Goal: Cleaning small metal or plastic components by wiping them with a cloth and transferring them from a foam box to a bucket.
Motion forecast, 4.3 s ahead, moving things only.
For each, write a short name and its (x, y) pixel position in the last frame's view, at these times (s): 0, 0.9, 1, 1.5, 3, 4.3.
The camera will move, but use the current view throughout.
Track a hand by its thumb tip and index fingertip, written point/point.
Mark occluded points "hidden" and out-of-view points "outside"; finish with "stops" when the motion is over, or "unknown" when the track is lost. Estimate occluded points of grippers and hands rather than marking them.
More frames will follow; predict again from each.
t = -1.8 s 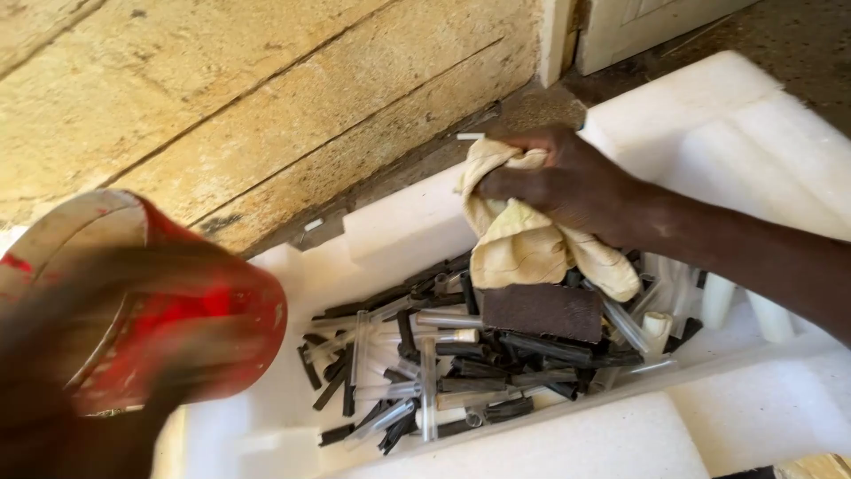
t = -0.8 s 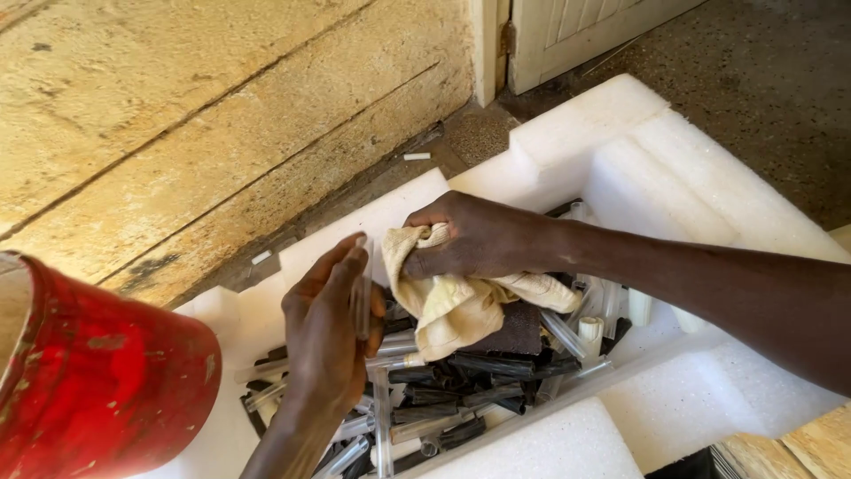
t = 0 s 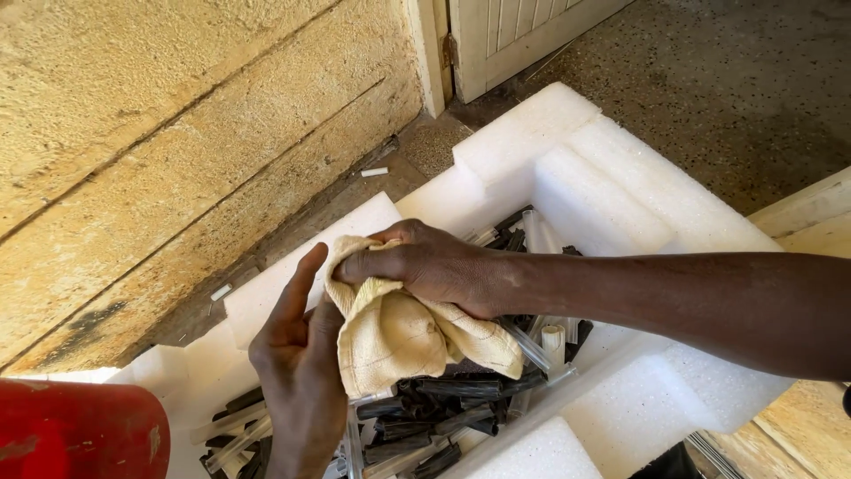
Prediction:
cream cloth: (392, 330) (405, 297) (401, 297) (430, 309) (430, 355) (422, 362)
clear plastic tube: hidden (357, 300) (362, 306) (382, 331) (335, 287) (338, 290)
left hand: (336, 294)/(321, 246) (368, 316)/(384, 322) (383, 321)/(379, 314) (414, 349)/(315, 242) (397, 349)/(337, 268) (402, 365)/(348, 264)
right hand: (342, 272)/(345, 279) (351, 248)/(348, 252) (350, 260)/(352, 264) (365, 276)/(366, 279) (359, 327)/(388, 326) (357, 342)/(357, 343)

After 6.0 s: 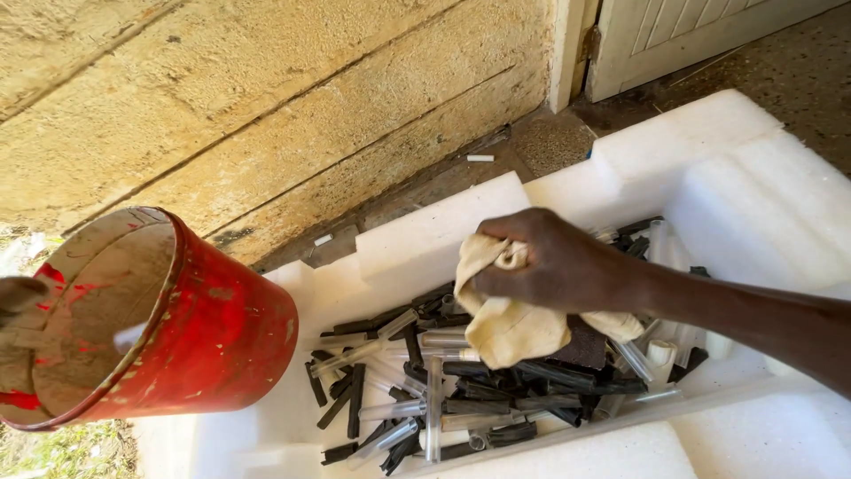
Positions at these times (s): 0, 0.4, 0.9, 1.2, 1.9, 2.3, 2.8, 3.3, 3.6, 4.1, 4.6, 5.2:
cream cloth: (512, 317) (527, 300) (527, 307) (524, 299) (525, 315) (519, 346) (534, 300) (560, 306) (523, 327) (554, 334) (547, 319) (534, 336)
clear tube with tan end: (445, 338) (445, 338) (461, 347) (445, 309) (446, 264) (445, 337) (443, 274) (470, 292) (444, 261) (455, 246) (471, 262) (276, 295)
left hand: (271, 306)/(276, 238) (439, 359)/(442, 347) (456, 350)/(449, 338) (445, 274)/(436, 268) (459, 259)/(460, 233) (446, 256)/(452, 248) (461, 276)/(451, 221) (505, 340)/(459, 219) (500, 329)/(441, 217) (509, 317)/(419, 202) (509, 317)/(418, 213) (382, 303)/(217, 210)
right hand: (477, 294)/(475, 290) (484, 268)/(508, 271) (488, 276)/(515, 272) (491, 268)/(492, 268) (451, 274)/(451, 286) (454, 296)/(454, 292) (471, 269)/(477, 269) (482, 253)/(480, 275) (478, 282)/(483, 298) (475, 267)/(476, 293) (488, 257)/(476, 284) (480, 279)/(481, 303)

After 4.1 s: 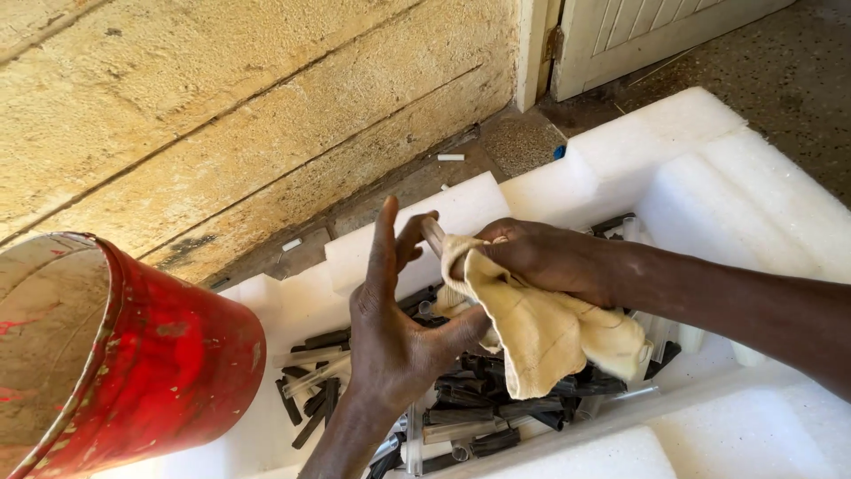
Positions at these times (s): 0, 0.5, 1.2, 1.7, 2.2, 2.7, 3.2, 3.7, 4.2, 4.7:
cream cloth: (536, 326) (527, 312) (515, 329) (500, 339) (499, 318) (500, 330) (500, 337) (500, 336) (501, 340) (507, 333)
clear tube with tan end: (435, 238) (464, 250) (270, 260) hidden hidden hidden hidden hidden hidden hidden
pile of black and clear tubes: (472, 399) (472, 399) (472, 399) (472, 399) (472, 399) (472, 399) (472, 399) (444, 406) (445, 406) (452, 411)
left hand: (490, 311)/(393, 196) (491, 312)/(392, 207) (358, 304)/(165, 208) outside (348, 402)/(304, 396) (338, 375)/(304, 376) (342, 371)/(291, 364) (324, 359)/(282, 365) (310, 336)/(307, 353) (381, 338)/(394, 349)
right hand: (454, 262)/(455, 289) (466, 250)/(455, 279) (458, 274)/(460, 298) (450, 292)/(449, 307) (460, 266)/(459, 283) (456, 285)/(452, 301) (452, 293)/(453, 306) (456, 296)/(454, 309) (450, 296)/(453, 312) (460, 291)/(454, 303)

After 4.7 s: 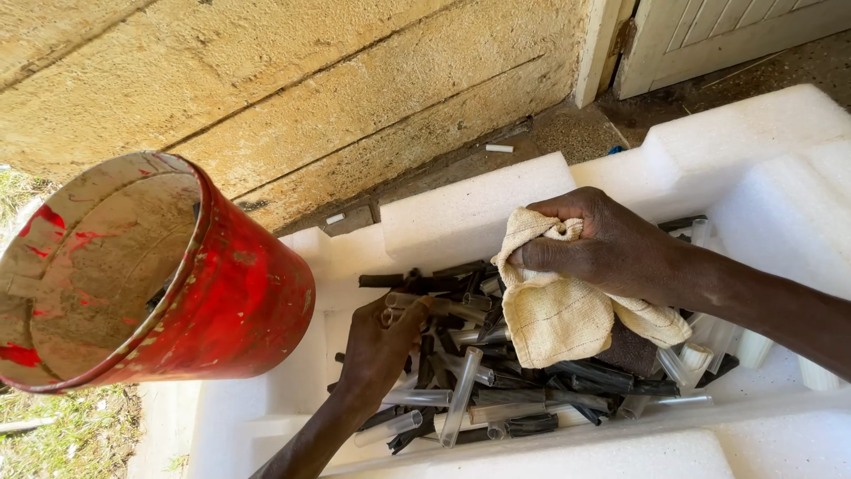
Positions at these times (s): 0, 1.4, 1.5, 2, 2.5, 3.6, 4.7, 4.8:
short cream tube: hidden hidden hidden hidden (457, 381) (455, 335) hidden hidden
pile of black and clear tubes: (492, 373) (529, 362) (540, 362) (527, 367) (527, 370) (529, 371) (555, 371) (555, 371)
left hand: (425, 300)/(435, 313) (508, 377)/(493, 409) (522, 370)/(513, 398) (442, 310)/(423, 299) (398, 365)/(381, 372) (455, 342)/(420, 335) (340, 351)/(277, 297) (231, 347)/(98, 288)
right hand: (513, 259)/(504, 272) (517, 245)/(507, 258) (520, 241)/(511, 256) (517, 243)/(504, 256) (515, 242)/(509, 256) (510, 252)/(507, 270) stops

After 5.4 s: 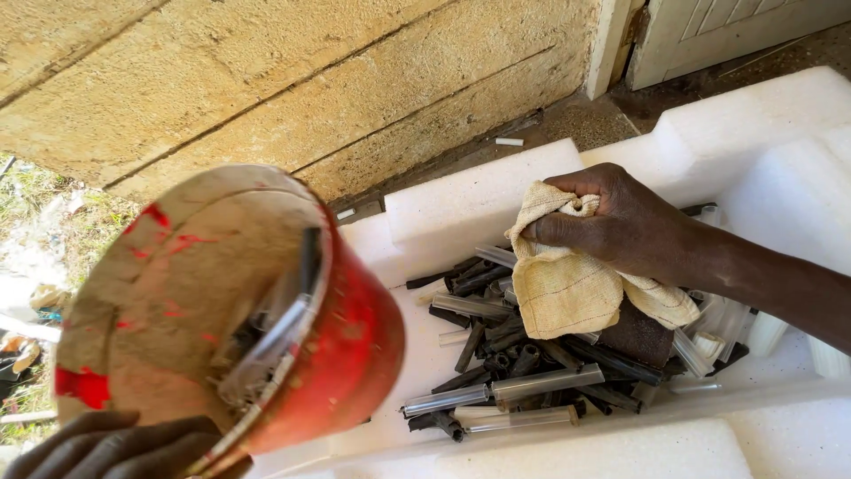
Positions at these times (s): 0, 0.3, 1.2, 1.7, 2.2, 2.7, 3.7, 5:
cream cloth: (565, 279) (570, 286) (577, 233) (610, 215) (592, 201) (570, 215) (601, 233) (598, 236)
red bucket: (233, 319) (332, 316) (343, 300) stops
short cream tube: hidden hidden (523, 276) (556, 263) (543, 192) hidden hidden hidden
left hand: (203, 449)/(211, 422) (323, 419)/(309, 407) (479, 330)/(501, 296) (539, 281)/(537, 270) (545, 205)/(533, 180) (532, 185)/(516, 165) (560, 223)/(514, 167) (555, 255)/(527, 196)
right hand: (526, 231)/(517, 244) (531, 241)/(523, 253) (529, 193)/(529, 195) (572, 180)/(556, 165) (553, 161)/(556, 146) (538, 149)/(534, 154) (547, 179)/(514, 191) (547, 225)/(512, 191)

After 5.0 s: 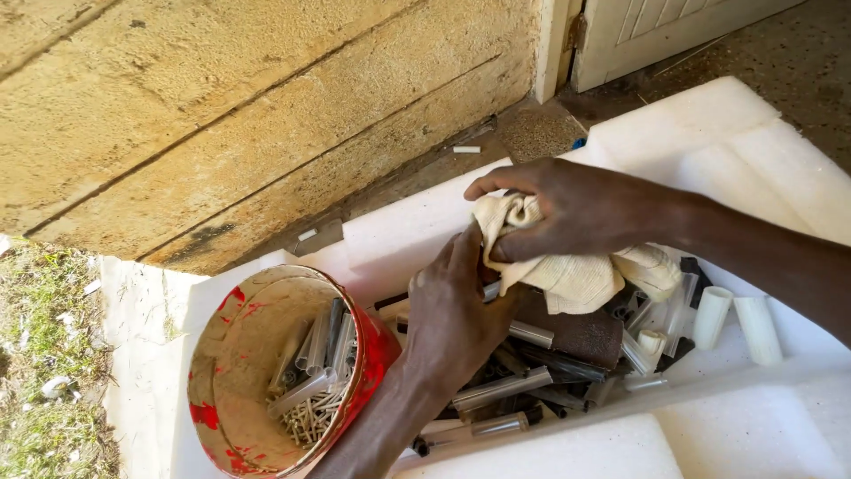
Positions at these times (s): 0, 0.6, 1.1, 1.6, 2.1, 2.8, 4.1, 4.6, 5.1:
cream cloth: (558, 263) (567, 265) (538, 229) (564, 195) (571, 191) (552, 234) (550, 247) (527, 265) (551, 245)
short cream tube: hidden (481, 226) (254, 346) (297, 322) stops
clear plastic tube: (528, 333) (528, 333) (528, 333) (528, 333) (526, 300) (534, 220) (520, 247) (529, 255) (538, 264)
left hand: (518, 284)/(485, 225) (510, 253)/(463, 190) (275, 385)/(225, 326) (481, 334)/(507, 300) (502, 325)/(504, 296) (531, 223)/(529, 176) (537, 270)/(477, 172) (518, 273)/(455, 174) (557, 300)/(522, 208)
right hand: (507, 257)/(470, 221) (497, 197)/(463, 195) (487, 182)/(492, 189) (511, 158)/(509, 118) (520, 158)/(524, 136) (491, 195)/(487, 188) (486, 207)/(471, 191) (466, 241)/(471, 224) (487, 217)/(483, 206)

